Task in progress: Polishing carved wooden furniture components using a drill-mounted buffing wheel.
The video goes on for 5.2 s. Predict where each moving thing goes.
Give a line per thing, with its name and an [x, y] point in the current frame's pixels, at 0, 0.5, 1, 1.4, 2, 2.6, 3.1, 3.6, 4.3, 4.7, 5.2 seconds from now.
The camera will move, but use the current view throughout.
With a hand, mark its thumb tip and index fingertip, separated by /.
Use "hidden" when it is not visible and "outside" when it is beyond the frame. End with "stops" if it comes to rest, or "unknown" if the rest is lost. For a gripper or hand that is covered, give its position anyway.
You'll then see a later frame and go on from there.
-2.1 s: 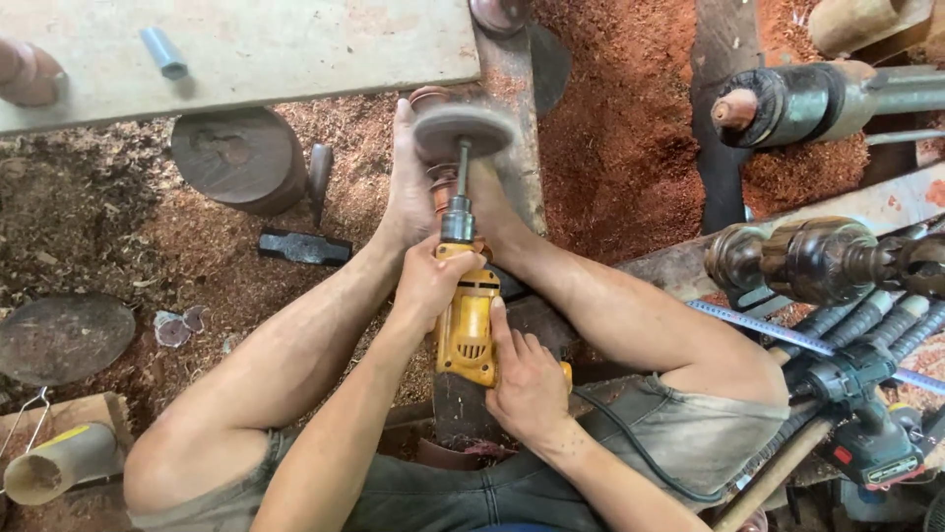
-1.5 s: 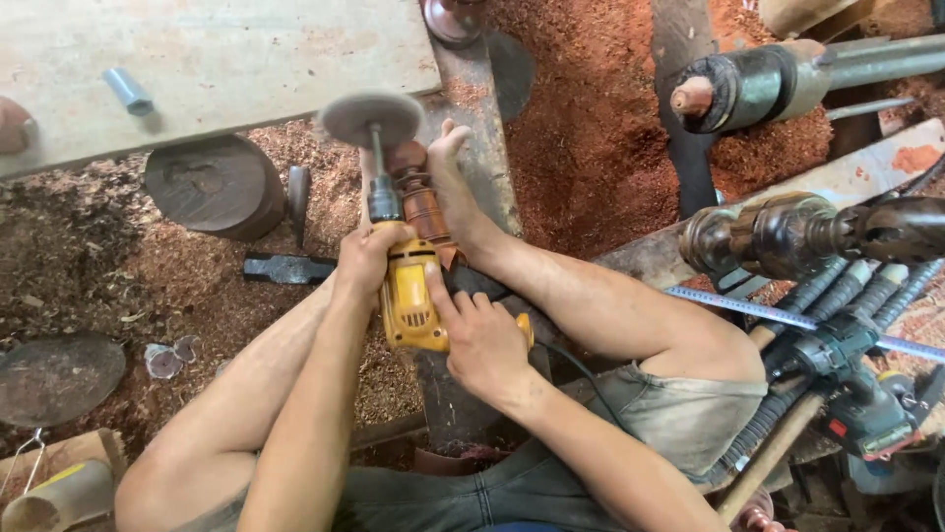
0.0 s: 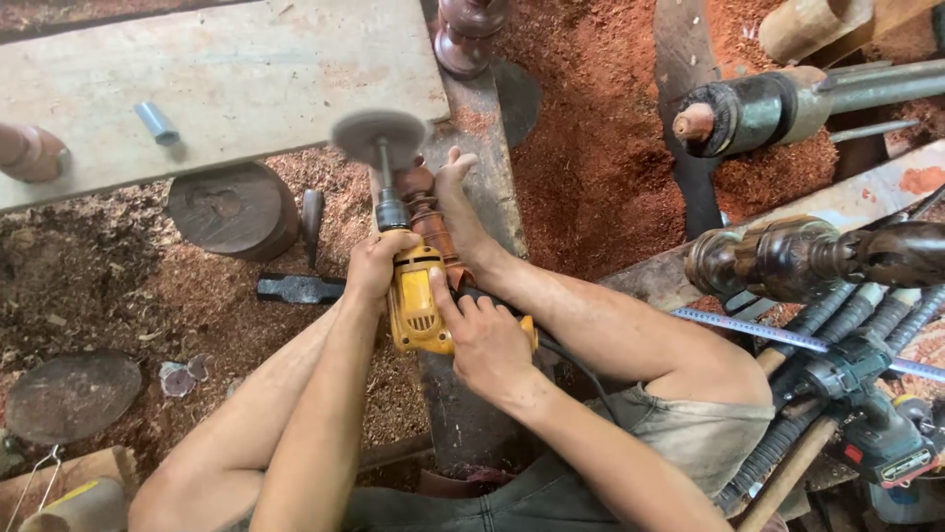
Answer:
yellow drill with buffing wheel: [413, 273] [392, 264] [411, 258] [341, 337] [329, 426] [338, 427] [348, 429] [442, 379] [480, 384] [549, 377] [540, 334]
carved wooden candlestick with petal top: [427, 219] [427, 219] [427, 219] [431, 209] [418, 224] [460, 157] [441, 212] [417, 231] stops
left hand: [411, 238]/[414, 240] [391, 226]/[388, 228] [418, 219]/[415, 217] [327, 300]/[327, 303] [316, 395]/[318, 386] [325, 394]/[327, 386] [339, 393]/[337, 386] [440, 338]/[432, 308] [473, 341]/[468, 327] [541, 322]/[517, 281] [534, 292]/[525, 271]
right hand: [466, 344]/[440, 270] [440, 332]/[419, 257] [442, 337]/[441, 254] [454, 268]/[452, 226] [436, 263]/[398, 265] [458, 166]/[470, 126] [429, 236]/[439, 176] [494, 466]/[498, 387] [551, 467]/[519, 383] [597, 444]/[608, 369] [564, 402]/[589, 327]

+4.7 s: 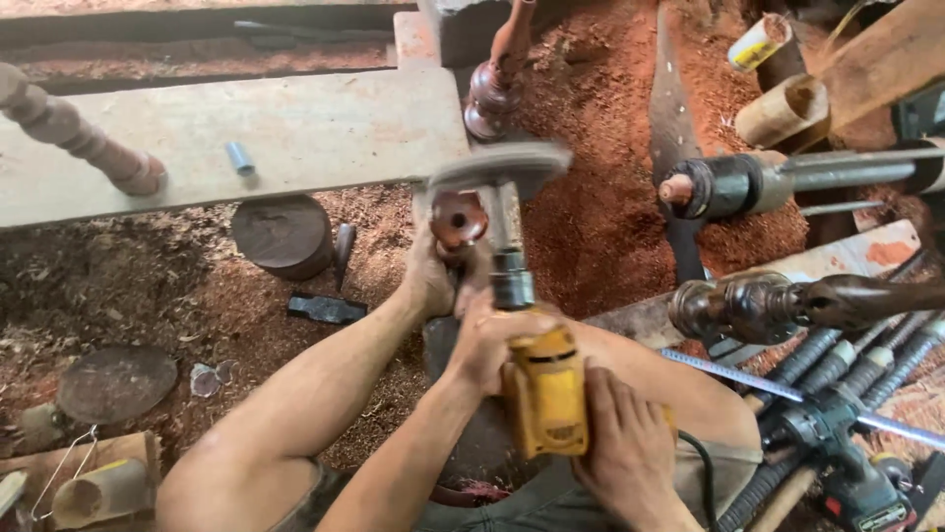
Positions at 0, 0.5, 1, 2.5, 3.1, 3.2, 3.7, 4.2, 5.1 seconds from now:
yellow drill with buffing wheel: [542, 365] [536, 336] [534, 351] [504, 333] [509, 350] [512, 353] [522, 372] [476, 407] [472, 371]
left hand: [537, 311]/[519, 278] [533, 295]/[527, 278] [535, 309]/[526, 295] [487, 314]/[483, 284] [491, 326]/[491, 301] [495, 328]/[495, 303] [502, 345]/[504, 321] [465, 388]/[462, 362] [456, 349]/[449, 331]
right hand: [581, 439]/[592, 362] [554, 405]/[579, 332] [557, 421]/[578, 349] [591, 385]/[551, 323] [594, 402]/[557, 346] [591, 404]/[560, 349] [601, 421]/[567, 364] [521, 262]/[558, 221] [465, 303]/[473, 261]

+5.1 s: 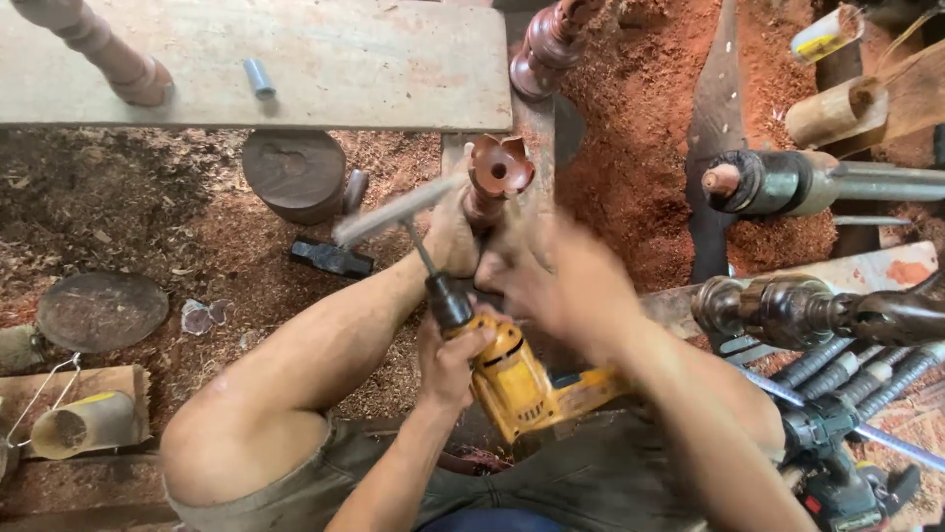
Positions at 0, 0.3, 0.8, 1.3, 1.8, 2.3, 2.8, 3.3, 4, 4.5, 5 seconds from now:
yellow drill with buffing wheel: [499, 355] [519, 339] [525, 342] [527, 347] [529, 362] [522, 344] [539, 367] [449, 392] [499, 341] [506, 322] [513, 334]
carved wooden candlestick with petal top: [495, 177] [495, 177] [495, 177] [495, 177] [495, 177] [495, 177] [495, 177] [497, 179] [507, 160] stops
left hand: [485, 330]/[477, 309] [517, 309]/[506, 280] [523, 315]/[513, 285] [525, 318]/[519, 292] [524, 334]/[516, 304] [515, 317]/[508, 286] [543, 342]/[541, 315] [440, 370]/[426, 327] [490, 303]/[479, 281] [504, 279]/[494, 256] [510, 293]/[502, 273]
right hand: [503, 284]/[512, 239] [562, 414]/[555, 330] [557, 407]/[564, 338] [565, 418]/[565, 344] [572, 434]/[562, 355] [563, 402]/[552, 338] [572, 446]/[568, 373] [468, 190]/[528, 160] [520, 341]/[553, 257] [547, 373]/[551, 310] [556, 390]/[558, 323]

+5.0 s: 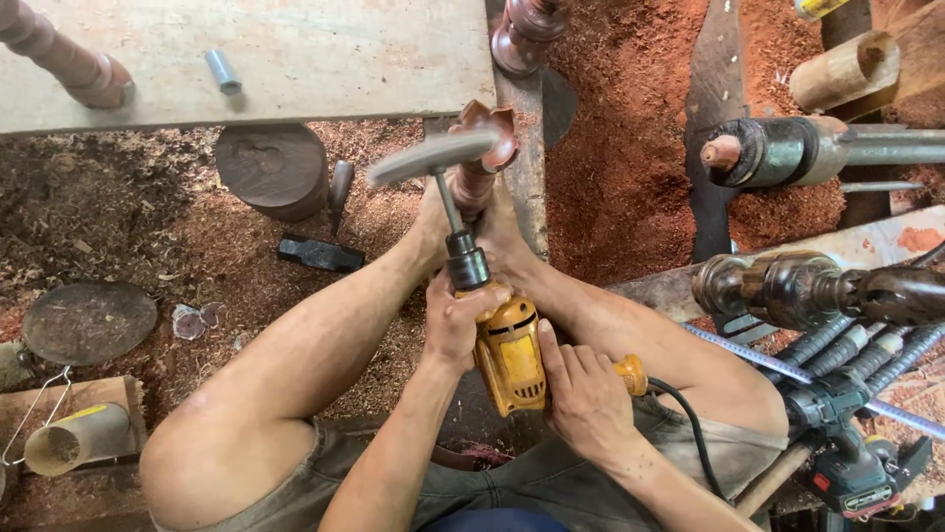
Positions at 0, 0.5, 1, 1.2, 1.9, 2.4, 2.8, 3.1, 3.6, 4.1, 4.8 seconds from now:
yellow drill with buffing wheel: [506, 332] [512, 343] [511, 338] [491, 344] [465, 363] [497, 343] [498, 349] [488, 356] [501, 324] [549, 318] [635, 271]
carved wooden candlestick with petal top: [483, 158] [483, 158] [483, 158] [483, 158] [490, 165] [471, 195] stops
left hand: [500, 291]/[492, 269] [503, 307]/[500, 288] [503, 301]/[493, 282] [481, 303]/[469, 287] [453, 330]/[440, 306] [486, 303]/[478, 284] [489, 307]/[478, 283] [488, 312]/[475, 284] [504, 267]/[501, 247] [536, 266]/[522, 249] [593, 239]/[594, 221]
right hand: [555, 387]/[553, 320] [563, 403]/[554, 333] [552, 392]/[554, 326] [522, 428]/[530, 311] [522, 156]/[504, 126] [534, 420]/[544, 338] [551, 406]/[542, 341] [534, 425]/[541, 350] [539, 448]/[553, 329] [637, 415]/[604, 313] [750, 357]/[706, 257]

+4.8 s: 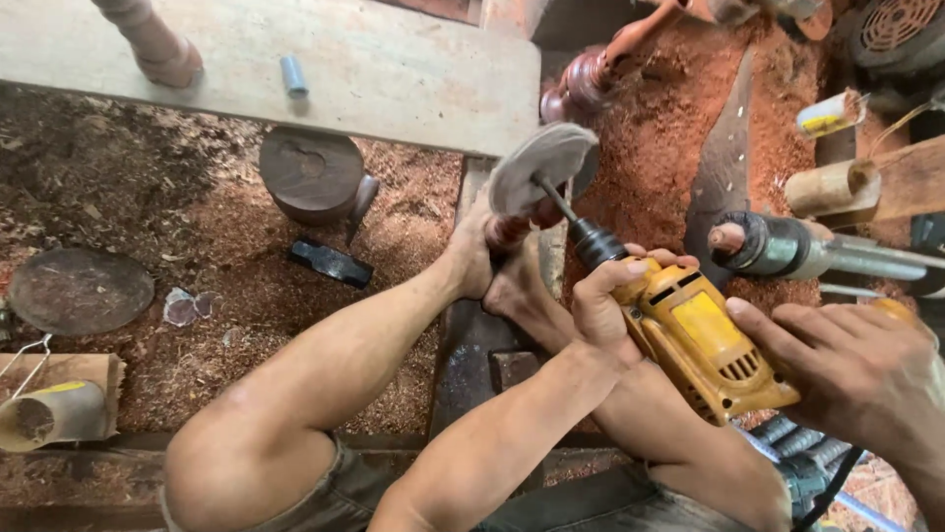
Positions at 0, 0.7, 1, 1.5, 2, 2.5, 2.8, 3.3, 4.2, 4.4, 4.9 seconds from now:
yellow drill with buffing wheel: [669, 303] [688, 286] [708, 284] [739, 308] [701, 284] [708, 282] [702, 280] [642, 391] [598, 342] [676, 351] [674, 316]
carved wooden candlestick with petal top: [517, 225] [517, 225] [517, 225] [517, 225] [517, 225] [517, 225] [517, 225] [517, 225] [550, 206] [534, 217] [534, 217]
left hand: [638, 267]/[639, 252] [607, 237]/[625, 232] [499, 179]/[518, 176] [498, 180]/[521, 187] [503, 187]/[515, 173] [516, 187]/[520, 167] [511, 184]/[516, 169] [549, 259]/[533, 211] [596, 298]/[590, 249] [515, 176]/[525, 179] [510, 164]/[506, 167]
right hand: [761, 397]/[736, 298] [801, 389]/[747, 270] [828, 388]/[771, 264] [828, 422]/[823, 294] [797, 384]/[756, 251] [801, 390]/[760, 247] [802, 390]/[757, 250] [756, 196]/[747, 139] [579, 206]/[574, 190] [706, 276]/[695, 207] [780, 435]/[750, 323]

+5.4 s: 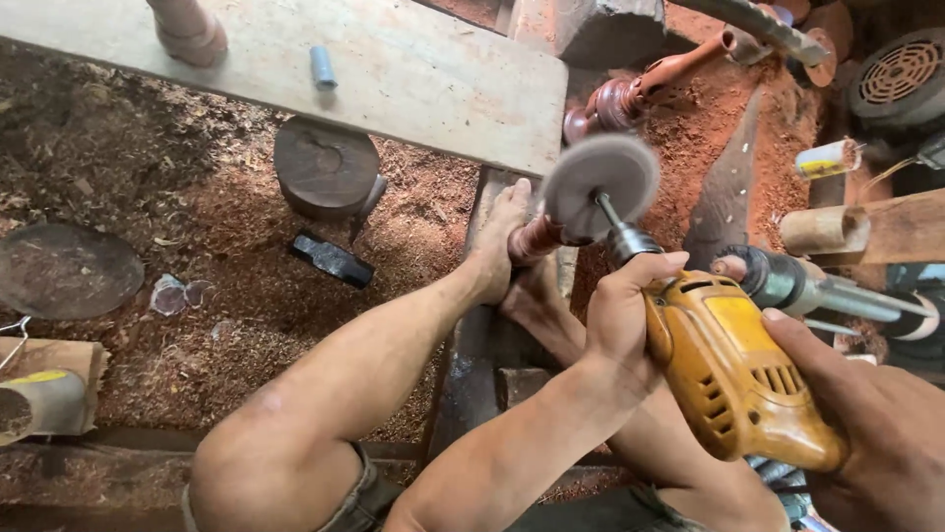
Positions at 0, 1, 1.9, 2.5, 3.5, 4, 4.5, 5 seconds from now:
yellow drill with buffing wheel: [700, 321] [745, 318] [736, 309] [728, 319] [642, 390] [432, 456] [445, 456] [562, 465]
carved wooden candlestick with petal top: [537, 238] [537, 238] [537, 238] [537, 238] [537, 238] [537, 238] [535, 267] [563, 255]
left hand: [521, 181]/[528, 182] [531, 189]/[545, 202] [524, 199]/[536, 205] [536, 194]/[546, 188] [574, 279]/[575, 260] [404, 435]/[420, 351] [430, 435]/[447, 357] [564, 409]/[572, 357]
right hand: [781, 417]/[777, 317] [804, 399]/[827, 314] [824, 379]/[818, 288] [815, 380]/[802, 301] [644, 392]/[646, 327] [488, 278]/[478, 258] [559, 259]/[544, 239] [616, 303]/[623, 264]

